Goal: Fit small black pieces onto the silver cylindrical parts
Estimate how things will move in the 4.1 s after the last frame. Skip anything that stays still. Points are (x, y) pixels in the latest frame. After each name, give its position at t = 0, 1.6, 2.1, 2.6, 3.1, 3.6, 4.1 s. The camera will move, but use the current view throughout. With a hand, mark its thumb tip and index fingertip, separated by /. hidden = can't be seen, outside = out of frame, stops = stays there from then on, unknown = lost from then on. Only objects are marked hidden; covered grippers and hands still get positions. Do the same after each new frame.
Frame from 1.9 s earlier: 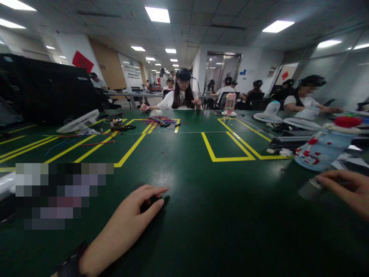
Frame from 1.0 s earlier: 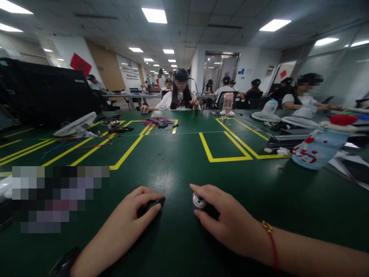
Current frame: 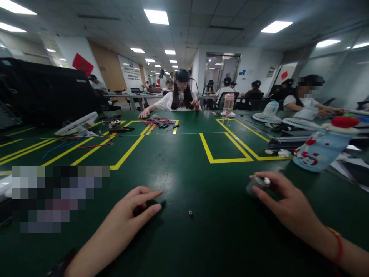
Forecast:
silver cylindrical motor: (257, 185) (302, 191) (302, 191) (301, 190) (196, 206) (201, 205) (270, 185)
small black gear piece: (191, 213) hidden hidden hidden (197, 203) (190, 206) (190, 207)
left hand: (161, 204)/(166, 192) (159, 204)/(164, 198) (159, 205)/(164, 199) (161, 204)/(164, 201) (167, 202)/(171, 197) (187, 208)/(193, 206) (154, 198)/(159, 188)

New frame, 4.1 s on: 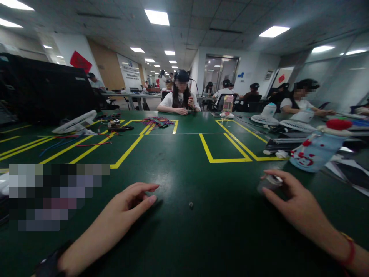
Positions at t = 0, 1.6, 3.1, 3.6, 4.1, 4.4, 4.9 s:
silver cylindrical motor: (269, 184) (307, 187) (194, 203) (197, 205) (196, 204) (198, 202) (205, 200)
small black gear piece: (191, 205) (315, 177) hidden hidden hidden (196, 197) (189, 202)
left hand: (156, 196)/(160, 186) (159, 197)/(162, 195) (184, 200)/(189, 190) (193, 198)/(196, 184) (192, 192)/(196, 177) (183, 186)/(187, 170) (181, 211)/(191, 203)
right hand: (265, 189)/(266, 172) (315, 175)/(320, 177) (194, 215)/(185, 195) (196, 211)/(184, 192) (195, 215)/(185, 185) (198, 215)/(198, 176) (206, 215)/(203, 181)

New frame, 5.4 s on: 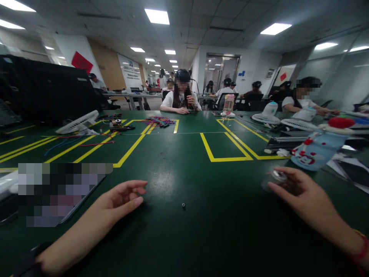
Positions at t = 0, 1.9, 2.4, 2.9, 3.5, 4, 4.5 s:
silver cylindrical motor: (274, 181) (320, 191) (320, 191) (302, 185) (197, 195) (203, 195) (255, 182)
small black gear piece: (183, 205) hidden hidden hidden (196, 191) (189, 189) (190, 207)
left hand: (144, 196)/(148, 184) (155, 194)/(156, 192) (155, 195)/(158, 193) (156, 195)/(158, 193) (172, 196)/(174, 188) (189, 189)/(192, 189) (148, 189)/(150, 175)

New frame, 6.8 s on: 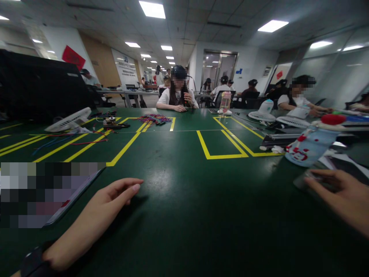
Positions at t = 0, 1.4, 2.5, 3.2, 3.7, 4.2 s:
silver cylindrical motor: (305, 182) (195, 201) (302, 183) (302, 183) (302, 183) (282, 177)
small black gear piece: hidden (180, 188) (181, 208) hidden hidden hidden
left hand: (141, 185)/(143, 181) (181, 190)/(183, 191) (139, 183)/(143, 181) (139, 184)/(144, 182) stops
right hand: (299, 181)/(304, 173) (197, 216)/(195, 192) (297, 182)/(307, 159) unknown

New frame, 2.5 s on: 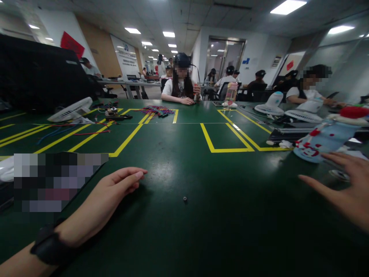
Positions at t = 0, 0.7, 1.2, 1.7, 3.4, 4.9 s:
silver cylindrical motor: (334, 178) (334, 178) (334, 178) (298, 171) (320, 180) (317, 181)
left hand: (142, 174)/(146, 172) (142, 175)/(147, 174) (143, 176)/(147, 174) (144, 176)/(148, 175) (148, 184)/(151, 174) (152, 187)/(154, 181)

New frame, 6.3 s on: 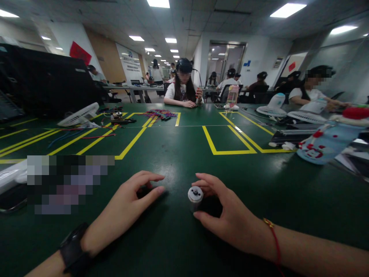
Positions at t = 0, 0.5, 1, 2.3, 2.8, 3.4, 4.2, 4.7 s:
silver cylindrical motor: (195, 198) (207, 194) (274, 177) (326, 187) (326, 187) (226, 187) (206, 193) (249, 179)
small black gear piece: (196, 192) (192, 194) (191, 202) hidden hidden hidden (193, 187) (193, 201)
left hand: (164, 190)/(167, 181) (191, 193)/(193, 193) (152, 183)/(156, 175) (155, 184)/(156, 182) (155, 185)/(156, 183) (156, 186)/(156, 183) (194, 187)/(195, 187) (169, 190)/(173, 180)
right hand: (199, 215)/(196, 178) (210, 209)/(204, 191) (269, 184)/(275, 166) unknown

